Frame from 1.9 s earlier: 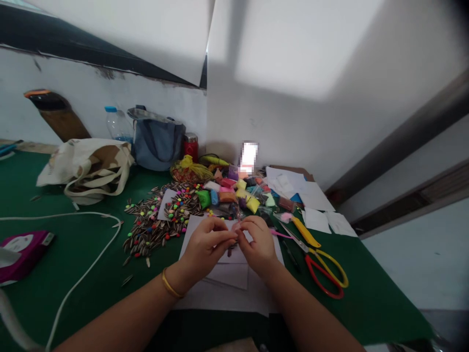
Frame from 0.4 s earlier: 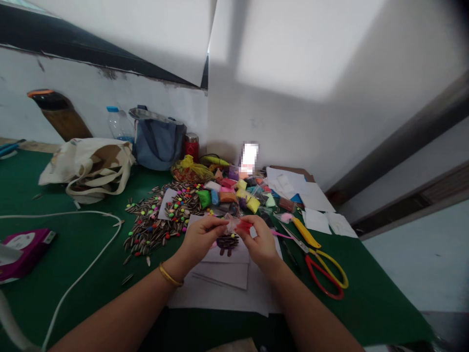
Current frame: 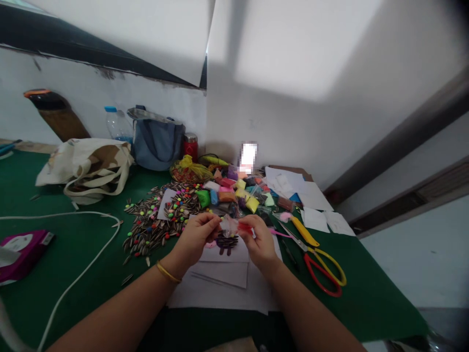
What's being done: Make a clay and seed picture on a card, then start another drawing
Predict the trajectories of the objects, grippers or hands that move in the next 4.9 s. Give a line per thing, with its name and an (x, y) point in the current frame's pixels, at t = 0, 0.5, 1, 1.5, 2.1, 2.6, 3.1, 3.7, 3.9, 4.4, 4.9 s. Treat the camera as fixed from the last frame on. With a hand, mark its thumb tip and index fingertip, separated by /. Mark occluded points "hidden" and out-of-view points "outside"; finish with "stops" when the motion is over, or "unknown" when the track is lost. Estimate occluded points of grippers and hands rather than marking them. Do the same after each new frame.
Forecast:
scissors with red and yellow handles: (311, 254) (311, 254) (311, 254) (311, 254) (319, 258) (248, 294) (237, 287) (236, 285) (234, 284) (240, 281) (262, 263)
lump of red clay: (243, 228) (224, 227) (214, 222) (206, 215) (206, 212) (202, 208) (200, 207) (195, 206) (199, 208) (201, 208) (199, 204)
clear plastic clay wrapper: (231, 227) (222, 241) (218, 235) (212, 227) (210, 224) (207, 219) (205, 220) (202, 218) (205, 219) (208, 218) (203, 216)
left hand: (222, 218)/(219, 224) (226, 223)/(228, 234) (221, 220)/(222, 234) (214, 213)/(212, 227) (208, 209)/(208, 220) (202, 207)/(204, 218) (200, 207)/(203, 219) (193, 210)/(198, 220) (200, 212)/(202, 217) (206, 212)/(207, 218) (199, 207)/(200, 218)
right hand: (241, 231)/(239, 224) (231, 235)/(229, 218) (219, 243)/(226, 239) (270, 244)/(266, 235) (315, 264)/(316, 245) (263, 287)/(233, 286) (251, 277)/(222, 285) (254, 265)/(219, 286) (254, 264)/(218, 283) (258, 260)/(222, 278) (264, 260)/(251, 253)

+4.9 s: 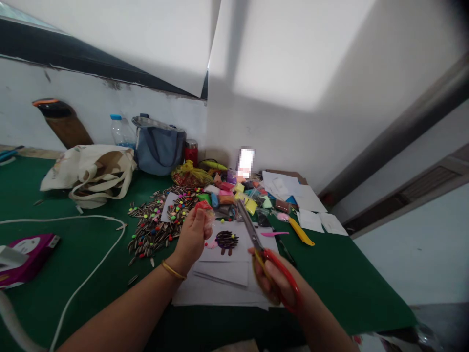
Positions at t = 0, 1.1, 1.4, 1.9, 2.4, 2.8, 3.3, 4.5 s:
scissors with red and yellow handles: (262, 258) (299, 242) stops
lump of red clay: (203, 205) (216, 213) (237, 217) (232, 220) (230, 223) (229, 226) (227, 223) (231, 229)
clear plastic clay wrapper: (207, 216) (220, 223) (235, 225) (231, 227) (230, 235) (229, 232) (228, 229) (232, 235)
left hand: (204, 207)/(204, 218) (216, 215)/(216, 227) (217, 212)/(213, 224) (230, 227)/(227, 238) (228, 229)/(226, 240) (232, 229)/(226, 240) (218, 215)/(216, 229) (228, 227)/(219, 244)
right hand: (265, 256)/(252, 251) (222, 234)/(220, 242) (237, 223)/(241, 232) (237, 232)/(237, 243) (232, 229)/(233, 237) (234, 232)/(238, 240) (240, 223)/(242, 229) (239, 222)/(239, 229)

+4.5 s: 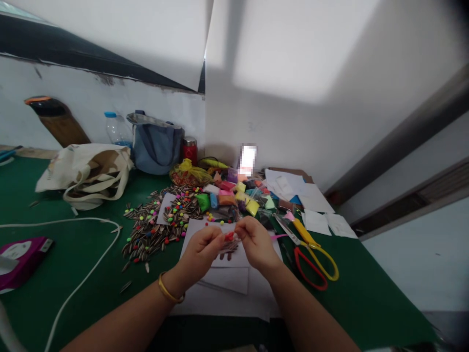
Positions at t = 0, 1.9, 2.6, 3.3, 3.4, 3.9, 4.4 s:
lump of red clay: (229, 236) (232, 232) (225, 235) (225, 231) (225, 230) (216, 227) (212, 224)
left hand: (225, 234)/(215, 252) (216, 217)/(210, 231) (234, 237)/(225, 235) (225, 225)/(227, 231) (228, 228)/(226, 235) (221, 225)/(217, 237) (220, 225)/(220, 227)

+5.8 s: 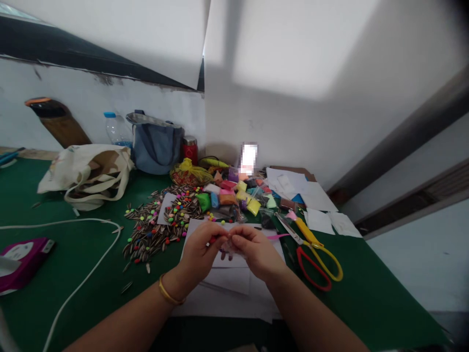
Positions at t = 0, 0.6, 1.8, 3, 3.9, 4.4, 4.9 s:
lump of red clay: (218, 239) (204, 232) (217, 226) (230, 233) (222, 233) (232, 237) (230, 234)
clear plastic clay wrapper: (229, 244) (233, 236) (266, 213) hidden hidden hidden hidden
left hand: (224, 237)/(227, 236) (212, 225)/(213, 233) (217, 218)/(219, 219) (222, 222)/(235, 220) (201, 212)/(234, 215) (232, 234)/(233, 240) (231, 234)/(235, 240)
right hand: (231, 238)/(227, 239) (240, 228)/(235, 225) (268, 213)/(266, 202) (233, 234)/(227, 227) (221, 254)/(216, 228) (230, 245)/(232, 221) (231, 242)/(226, 230)

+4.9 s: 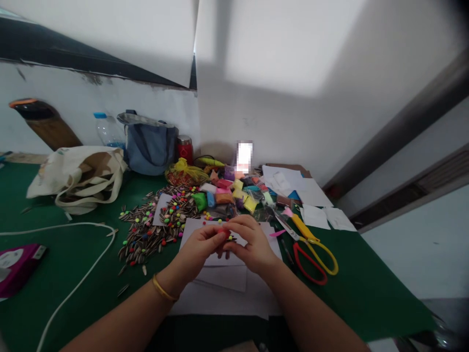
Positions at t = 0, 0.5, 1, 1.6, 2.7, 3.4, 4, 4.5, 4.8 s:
lump of red clay: (225, 233) (226, 235) (227, 234) (225, 234) (200, 220) (209, 222) (209, 223) (213, 234) (195, 221)
left hand: (227, 233)/(230, 239) (228, 236)/(229, 240) (227, 236)/(227, 238) (231, 237)/(231, 239) (180, 212)/(199, 216) (183, 215)/(213, 216) (182, 213)/(213, 213) (197, 216)/(228, 220) (193, 210)/(200, 214)
right hand: (227, 241)/(222, 229) (227, 239)/(222, 232) (228, 242)/(225, 233) (231, 236)/(229, 238) (196, 315)/(189, 252) (199, 302)/(196, 240) (202, 289)/(198, 240) (212, 255)/(208, 250) (236, 225)/(234, 225)

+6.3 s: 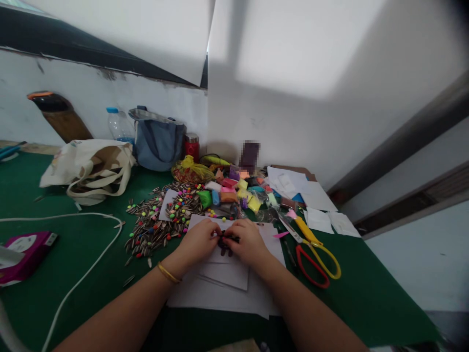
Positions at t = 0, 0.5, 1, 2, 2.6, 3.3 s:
lump of red clay: (215, 234) hidden hidden (230, 232) stops
left hand: (217, 236)/(220, 237) (234, 236)/(238, 220) (210, 218)/(231, 211) (236, 233)/(236, 233) (234, 231)/(233, 237) (233, 230)/(227, 231)
right hand: (224, 240)/(224, 236) (218, 257)/(220, 220) (204, 294)/(202, 237) (229, 238)/(227, 230) (229, 238)/(225, 226) (233, 232)/(231, 232)

